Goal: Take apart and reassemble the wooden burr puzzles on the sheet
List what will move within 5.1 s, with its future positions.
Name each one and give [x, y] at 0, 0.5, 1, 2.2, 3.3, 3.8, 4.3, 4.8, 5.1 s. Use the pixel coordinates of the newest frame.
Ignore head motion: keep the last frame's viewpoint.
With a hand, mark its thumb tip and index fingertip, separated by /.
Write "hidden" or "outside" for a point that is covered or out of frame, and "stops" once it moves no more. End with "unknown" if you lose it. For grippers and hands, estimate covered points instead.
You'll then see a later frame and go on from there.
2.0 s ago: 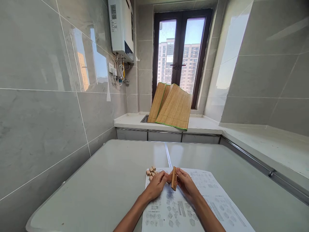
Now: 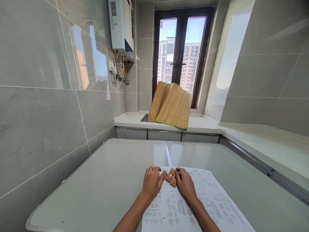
flat C-notched wooden slat: [170, 175] [168, 174] [167, 179] [164, 179] stops
light notched wooden bar: [149, 171] [149, 171] [149, 171] [149, 171] [154, 170] [152, 165] [149, 167] [147, 167] [176, 183]
light notched wooden bar: [154, 168] [154, 168] [154, 168] [154, 168] [156, 168] [154, 167] [152, 166] [152, 165] [183, 184]
light notched wooden bar: [152, 170] [152, 170] [152, 170] [152, 170] [155, 169] [152, 168] [150, 166] [149, 166] [177, 183]
left hand: [162, 173]/[162, 174] [161, 174]/[163, 173] [163, 174]/[165, 174] [147, 167]/[147, 166] [158, 171]/[155, 165] [156, 165]/[153, 161] [155, 170]/[151, 162] [155, 171]/[150, 161] [185, 198]/[180, 177]
right hand: [177, 171]/[175, 171] [173, 174]/[169, 168] [172, 175]/[166, 171] [202, 197]/[199, 197] [210, 203]/[207, 204] stops

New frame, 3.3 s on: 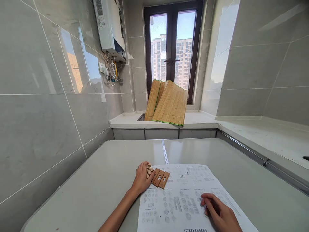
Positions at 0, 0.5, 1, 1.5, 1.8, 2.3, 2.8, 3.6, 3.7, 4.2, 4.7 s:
light notched wooden bar: [148, 171] [147, 165] [144, 168] [142, 168] [170, 183] [178, 189] [164, 184] [159, 173] [159, 172] [159, 174] [161, 175]
light notched wooden bar: [151, 168] [149, 167] [148, 167] [147, 166] [177, 183] [184, 189] [173, 183] [164, 165] [163, 164] [162, 172] [161, 172]
light notched wooden bar: [150, 169] [147, 168] [145, 167] [144, 167] [172, 182] [179, 189] [167, 185] stops
left hand: [153, 171]/[150, 165] [152, 165]/[149, 162] [151, 170]/[147, 162] [151, 171]/[146, 162] [180, 197]/[175, 176] [189, 205]/[183, 184] [172, 199]/[167, 175] [166, 182]/[160, 167] [165, 182]/[159, 167] [167, 184]/[161, 167] [167, 187]/[162, 168]
right hand: [205, 199]/[202, 201] [204, 199]/[202, 201] [205, 200]/[202, 201] [205, 199]/[202, 201] [205, 199]/[202, 200] [204, 198]/[202, 199] [193, 195]/[190, 194] [170, 168]/[165, 164] [169, 168]/[164, 165] [166, 172]/[164, 170] [166, 172]/[165, 173]

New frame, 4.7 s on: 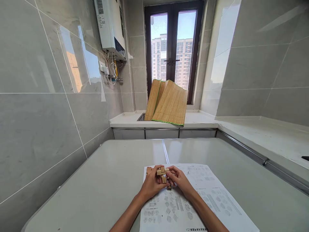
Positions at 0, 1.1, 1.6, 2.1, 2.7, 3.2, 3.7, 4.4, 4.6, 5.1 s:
light notched wooden bar: [163, 175] [160, 172] [157, 169] [159, 171] [162, 173] [162, 173] [162, 174] [162, 172] [162, 172] [165, 174]
light notched wooden bar: [163, 171] [160, 167] [154, 165] [158, 168] [160, 169] [160, 170] [161, 170] [160, 170] [160, 170] [162, 174]
light notched wooden bar: [169, 186] [169, 184] [165, 177] [167, 173] [166, 173] [165, 172] [165, 172] [165, 170] [164, 170] [166, 173]
left hand: [168, 186]/[164, 167] [158, 166]/[160, 165] [156, 164]/[157, 164] [159, 167]/[159, 166] [162, 171]/[162, 166] [166, 181]/[162, 165] [166, 182]/[164, 166] [168, 182]/[163, 165] [167, 181]/[163, 164] [170, 187]/[167, 166]
right hand: [168, 172]/[167, 173] [168, 176]/[171, 179] [167, 180]/[167, 180] [170, 172]/[166, 170] [169, 174]/[166, 172] [170, 173]/[167, 171] [169, 173]/[167, 171] [171, 170]/[168, 168] [169, 172]/[166, 170] [169, 172]/[172, 183]

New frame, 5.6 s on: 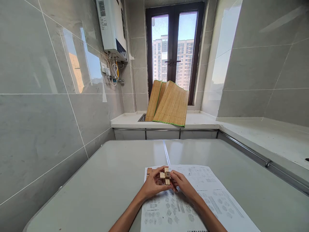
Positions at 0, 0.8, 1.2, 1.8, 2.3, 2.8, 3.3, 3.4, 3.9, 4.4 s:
light notched wooden bar: [167, 176] [168, 174] [168, 175] [168, 176] [168, 176] [169, 174] [198, 166] [202, 167] [206, 167] [207, 170]
light notched wooden bar: [164, 175] [167, 173] [166, 174] [166, 175] [166, 175] [168, 174] [197, 168] [202, 169] [205, 169] [205, 170]
left hand: [171, 188]/[169, 168] [167, 190]/[163, 170] [166, 191]/[162, 170] [166, 190]/[162, 171] [166, 190]/[161, 170] [165, 188]/[160, 169] [160, 191]/[156, 168] [157, 192]/[154, 168] [155, 190]/[152, 169] [150, 190]/[149, 169]
right hand: [171, 172]/[171, 182] [171, 171]/[173, 177] [171, 172]/[173, 178] [171, 172]/[173, 178] [171, 172]/[173, 176] [172, 170]/[174, 174] [200, 165]/[203, 167] [205, 166]/[208, 168] [208, 167]/[213, 170] [202, 164]/[202, 163]

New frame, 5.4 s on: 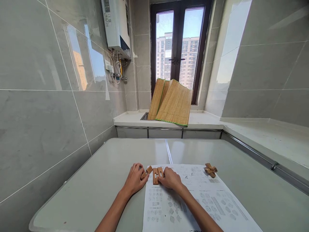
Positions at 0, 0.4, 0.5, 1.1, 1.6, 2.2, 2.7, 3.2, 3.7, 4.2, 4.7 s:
flat notched wooden slat: [148, 171] [149, 166] [151, 165] [168, 166] [167, 167] [167, 167] [167, 167] [167, 166] [168, 166] [167, 166] [150, 157]
flat wooden slat with closed slot: [160, 173] [163, 167] [166, 166] [173, 162] [172, 163] [171, 163] [166, 166] [166, 166] [167, 165] [166, 165] [151, 157]
left hand: [149, 175]/[145, 177] [147, 168]/[147, 173] [149, 166]/[150, 173] [167, 167]/[167, 174] [165, 167]/[166, 174] [165, 167]/[166, 174] [165, 168]/[166, 174] [167, 169]/[169, 174] [167, 169]/[170, 173] [166, 169]/[168, 173] [150, 161]/[151, 164]
right hand: [161, 177]/[164, 176] [165, 171]/[166, 177] [167, 169]/[169, 176] [175, 167]/[172, 170] [176, 170]/[172, 162] [175, 172]/[172, 160] [172, 175]/[167, 162] [173, 174]/[168, 162] [174, 174]/[169, 161] [172, 174]/[167, 162] [165, 176]/[162, 172]

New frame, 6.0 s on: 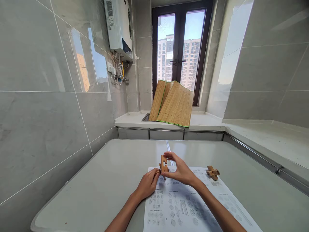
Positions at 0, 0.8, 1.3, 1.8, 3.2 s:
flat notched wooden slat: [160, 171] [161, 176] [161, 176] [163, 176] [190, 162]
flat C-notched wooden slat: [164, 164] [164, 171] [165, 175] [165, 179] [192, 163]
flat wooden slat with closed slot: [162, 173] [164, 181] [166, 179] [166, 178] [193, 163]
left hand: [159, 173]/[162, 177] [160, 177]/[160, 183] [162, 177]/[164, 179] [161, 176]/[163, 179] [160, 169]/[162, 174]
right hand: [163, 174]/[164, 155] [164, 183]/[161, 159] [166, 187]/[163, 165] [166, 190]/[163, 168] [191, 169]/[192, 159]

